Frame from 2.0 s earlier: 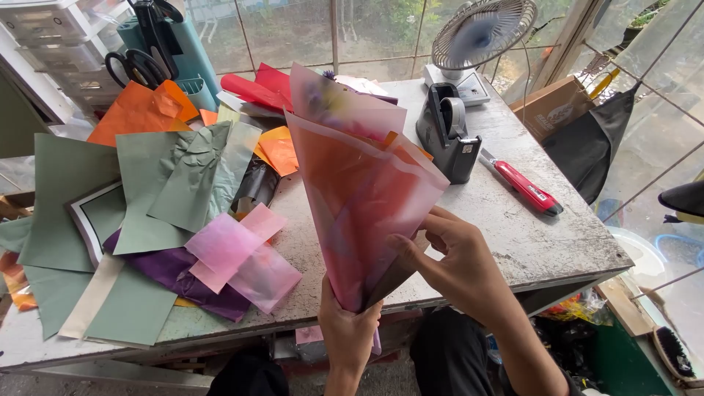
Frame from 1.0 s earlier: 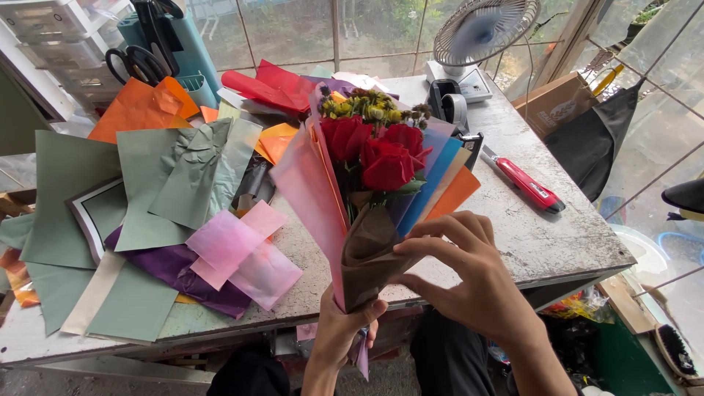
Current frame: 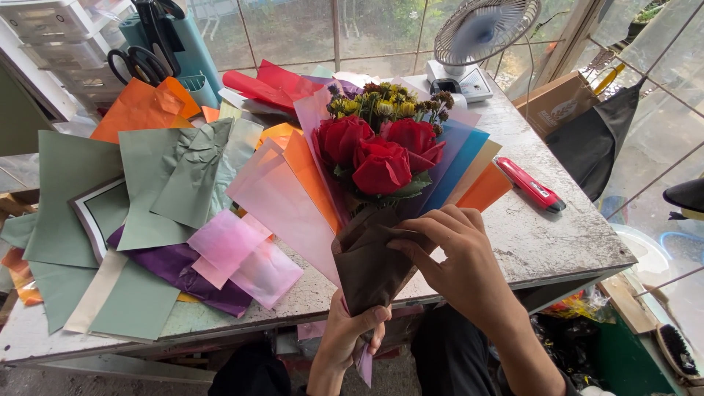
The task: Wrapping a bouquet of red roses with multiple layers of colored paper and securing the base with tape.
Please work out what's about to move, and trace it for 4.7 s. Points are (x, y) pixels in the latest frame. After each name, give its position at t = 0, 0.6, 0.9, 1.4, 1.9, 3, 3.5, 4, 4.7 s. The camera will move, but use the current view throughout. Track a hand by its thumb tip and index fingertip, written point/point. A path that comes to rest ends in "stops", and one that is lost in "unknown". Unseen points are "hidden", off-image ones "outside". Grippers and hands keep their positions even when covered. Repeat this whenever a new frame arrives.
red rose bouquet wrapped in colored paper: (372, 205) (366, 203) (377, 197) (370, 188) (363, 189) (357, 195) (356, 194) (377, 208) (379, 220)
left hand: (392, 312)/(387, 316) (386, 302)/(381, 307) (401, 294)/(382, 285) (389, 291)/(362, 276) (384, 295)/(357, 279) (385, 306)/(363, 284) (384, 307)/(363, 280) (393, 320)/(388, 301) (410, 298)/(404, 306)
right hand: (392, 247)/(397, 230) (417, 276)/(430, 272) (407, 267)/(402, 254) (427, 255)/(439, 221) (403, 212)/(428, 157) (396, 222)/(408, 206) (384, 241)/(400, 225) (446, 202)/(445, 173) (443, 266)/(436, 261)

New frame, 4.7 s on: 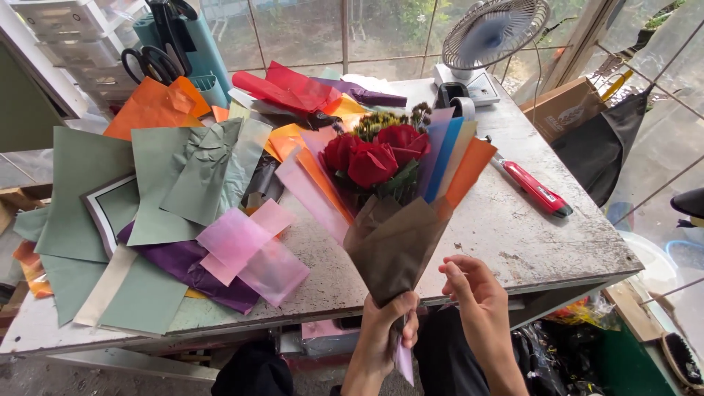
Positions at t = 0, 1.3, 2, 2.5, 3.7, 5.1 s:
red rose bouquet wrapped in colored paper: (387, 220) (385, 231) (385, 232) (387, 229) (381, 234) (393, 230)
left hand: (418, 298)/(411, 306) (411, 308)/(386, 281) (351, 278)/(323, 257) (383, 269)/(385, 263) (398, 298)/(386, 289) (396, 269)/(377, 257)
right hand: (450, 267)/(444, 262) (425, 270)/(409, 265) (413, 277)/(407, 273) (417, 272)/(412, 262) (407, 293)/(408, 277) (475, 259)/(470, 254)

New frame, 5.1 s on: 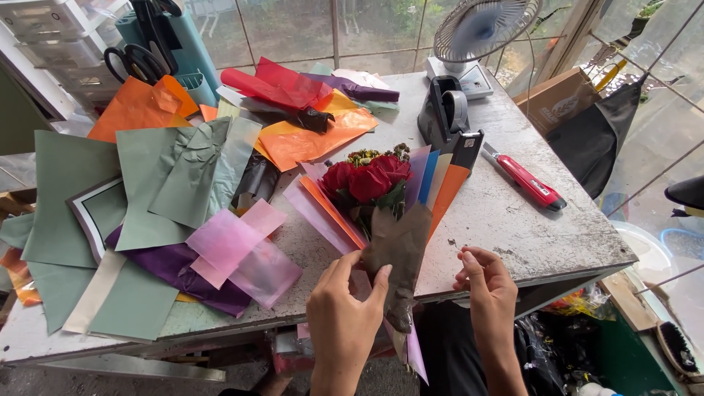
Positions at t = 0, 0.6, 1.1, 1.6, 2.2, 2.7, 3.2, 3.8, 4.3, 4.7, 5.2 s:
red rose bouquet wrapped in colored paper: (383, 231) (383, 234) (382, 235) (383, 233) (381, 234) (382, 235) (378, 235) (371, 236) stops
left hand: (386, 271)/(368, 258) (380, 275)/(363, 244) (384, 272)/(358, 236) (384, 273)/(353, 227) (371, 269)/(334, 234) (332, 232)/(263, 217) (329, 230)/(274, 210) (328, 208)/(251, 188) (331, 216)/(249, 199) (322, 222)/(241, 199) (306, 202)/(229, 177)
right hand: (468, 257)/(463, 251) (448, 246)/(447, 220) (410, 248)/(414, 204) (407, 253)/(416, 204) (398, 250)/(409, 211) (396, 249)/(424, 203) (390, 293)/(415, 255) (373, 301)/(397, 261) stops

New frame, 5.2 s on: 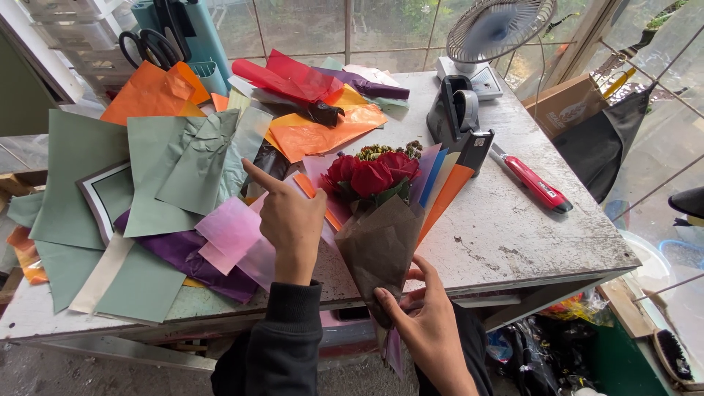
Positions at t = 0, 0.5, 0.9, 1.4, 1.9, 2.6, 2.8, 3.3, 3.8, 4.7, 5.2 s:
left hand: (316, 193)/(242, 164) (339, 223)/(278, 204) (341, 256)/(353, 267) (342, 261)/(360, 284) (361, 269)/(356, 265) (362, 267)/(351, 267) (359, 268)/(347, 264) (370, 266)/(349, 254) (377, 269)/(349, 234) (377, 267)/(359, 231) (379, 261)/(344, 218)
right hand: (380, 293)/(404, 256) (382, 293)/(406, 257) (381, 293)/(406, 257) (380, 292)/(405, 259) (379, 293)/(405, 259) (410, 270)/(411, 260) (410, 268)/(415, 252) (466, 242)/(471, 232) (464, 236)/(467, 231) stops

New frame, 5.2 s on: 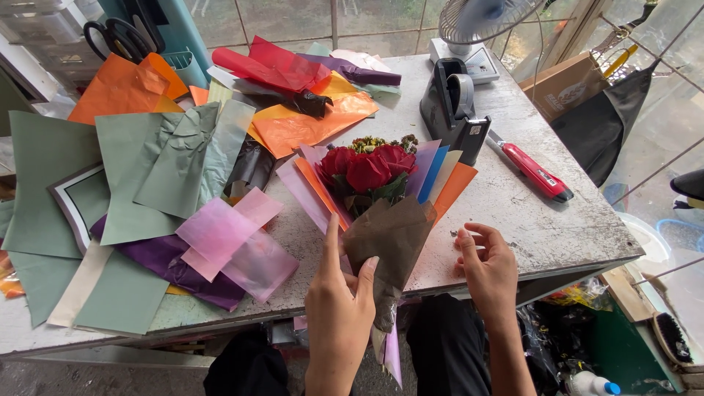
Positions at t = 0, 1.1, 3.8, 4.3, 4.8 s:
left hand: (372, 262)/(333, 218) (354, 300)/(363, 288) unknown

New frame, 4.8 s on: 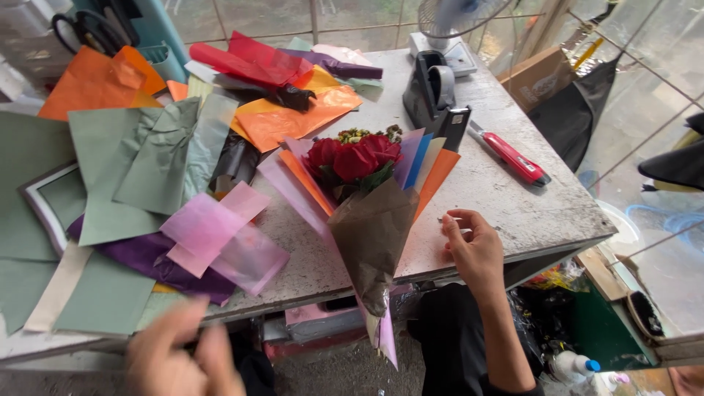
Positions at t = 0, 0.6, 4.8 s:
translucent pink wrapping sheet: (224, 243) (233, 247) (429, 371)
left hand: (205, 320)/(193, 311) (207, 231)/(165, 211) (366, 386)/(366, 375)
right hand: (446, 217)/(444, 215) (447, 215)/(447, 218) (470, 372)/(467, 368)

